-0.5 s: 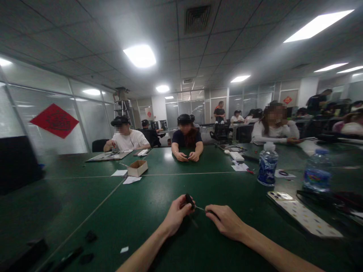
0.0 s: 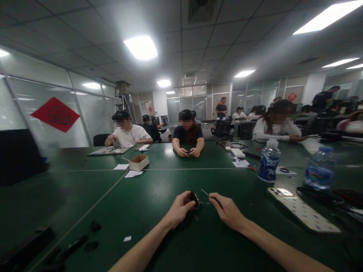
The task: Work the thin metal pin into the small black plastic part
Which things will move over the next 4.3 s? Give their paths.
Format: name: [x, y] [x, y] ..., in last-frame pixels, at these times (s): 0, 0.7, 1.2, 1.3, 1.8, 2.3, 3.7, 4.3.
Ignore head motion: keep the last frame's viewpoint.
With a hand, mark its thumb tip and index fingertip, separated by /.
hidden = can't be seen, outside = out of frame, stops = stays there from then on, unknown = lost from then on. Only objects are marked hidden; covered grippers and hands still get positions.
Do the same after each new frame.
small black plastic part: [194, 199] [191, 195] [190, 195] [190, 195] [195, 201] [190, 197] [186, 199] [187, 199]
thin metal pin tool with dark green handle: [213, 198] [209, 206] [210, 205] [209, 205] [212, 201] [210, 202] [207, 214] [207, 214]
smartphone in white patterned case: [301, 209] [301, 209] [301, 209] [301, 209] [301, 209] [301, 209] [304, 202] [317, 190]
left hand: [197, 202]/[198, 198] [194, 199]/[194, 193] [193, 197]/[193, 193] [192, 197]/[193, 193] [199, 206]/[201, 201] [193, 201]/[194, 196] [197, 199]/[194, 206] [196, 199]/[193, 206]
right hand: [210, 201]/[207, 203] [207, 207]/[204, 209] [207, 206]/[204, 207] [207, 206]/[204, 208] [208, 202]/[205, 205] [209, 206]/[205, 202] [293, 200]/[298, 201] [320, 188]/[311, 185]

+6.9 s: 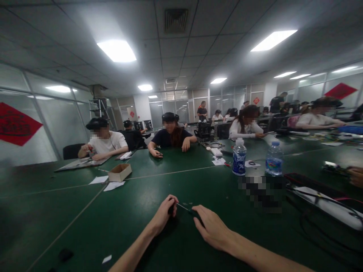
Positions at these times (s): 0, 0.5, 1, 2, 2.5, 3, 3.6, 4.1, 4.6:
small black plastic part: [171, 209] [169, 202] stops
right hand: [195, 218]/[191, 211] [215, 198]/[210, 187] [264, 196]/[259, 183] [264, 192]/[260, 185] [265, 188]/[261, 184] unknown

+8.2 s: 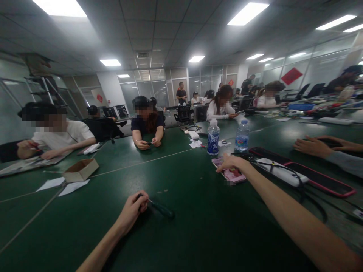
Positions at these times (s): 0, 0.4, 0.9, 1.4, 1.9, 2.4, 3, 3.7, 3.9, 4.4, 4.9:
thin metal pin tool with dark green handle: [161, 209] [161, 209] [161, 209] [161, 209] [161, 209] [161, 209] [161, 209] [161, 209] [161, 209] [161, 209] [161, 201]

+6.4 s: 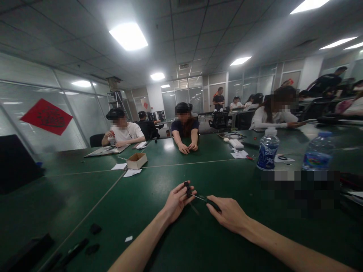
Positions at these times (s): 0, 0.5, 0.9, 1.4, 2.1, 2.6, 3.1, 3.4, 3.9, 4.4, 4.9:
small black plastic part: [188, 189] [189, 191] [189, 191] [187, 191] [188, 190] [194, 195] [188, 190] stops
thin metal pin tool with dark green handle: [209, 202] [209, 203] [210, 203] [208, 201] [210, 201] [212, 195] [210, 200] stops
left hand: [186, 187]/[188, 182] [189, 190]/[190, 185] [189, 189]/[191, 187] [187, 188]/[190, 188] [188, 188]/[189, 188] [194, 193]/[195, 193] [187, 186]/[189, 186] [188, 187]/[190, 185] [190, 189]/[193, 187] [190, 189]/[192, 190] [190, 189]/[190, 191]
right hand: [208, 204]/[206, 203] [209, 205]/[206, 204] [209, 205]/[205, 201] [209, 203]/[204, 200] [209, 202]/[205, 200] [211, 197]/[207, 195] [210, 202]/[206, 202] stops

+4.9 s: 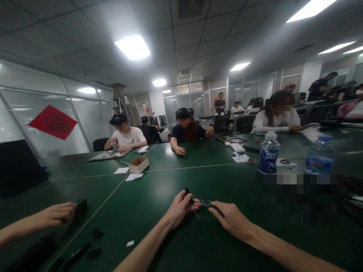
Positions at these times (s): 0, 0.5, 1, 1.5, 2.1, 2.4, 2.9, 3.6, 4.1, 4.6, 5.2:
small black plastic part: [189, 196] [192, 199] [189, 195] [193, 197] [192, 197] [196, 198] [190, 194] [194, 198] [203, 203] [200, 203] [197, 204]
thin metal pin tool with dark green handle: [212, 206] [220, 188] [213, 203] [215, 206] [215, 204] [219, 186] [211, 203] [216, 207] [225, 185] [277, 154] [250, 183]
left hand: [192, 193]/[192, 196] [195, 194]/[194, 198] [191, 192]/[193, 192] [196, 198]/[198, 196] [195, 196]/[197, 197] [199, 197]/[199, 199] [191, 191]/[193, 190] [197, 197]/[198, 196] [207, 200]/[208, 203] [203, 200]/[205, 200] [201, 212]/[200, 209]
right hand: [210, 208]/[207, 207] [218, 190]/[215, 194] [213, 205]/[211, 208] [213, 210]/[212, 212] [213, 207]/[212, 210] [217, 187]/[214, 193] [210, 205]/[211, 209] [213, 209]/[213, 214] [224, 183]/[220, 191] [263, 154]/[268, 162] [249, 186]/[247, 188]

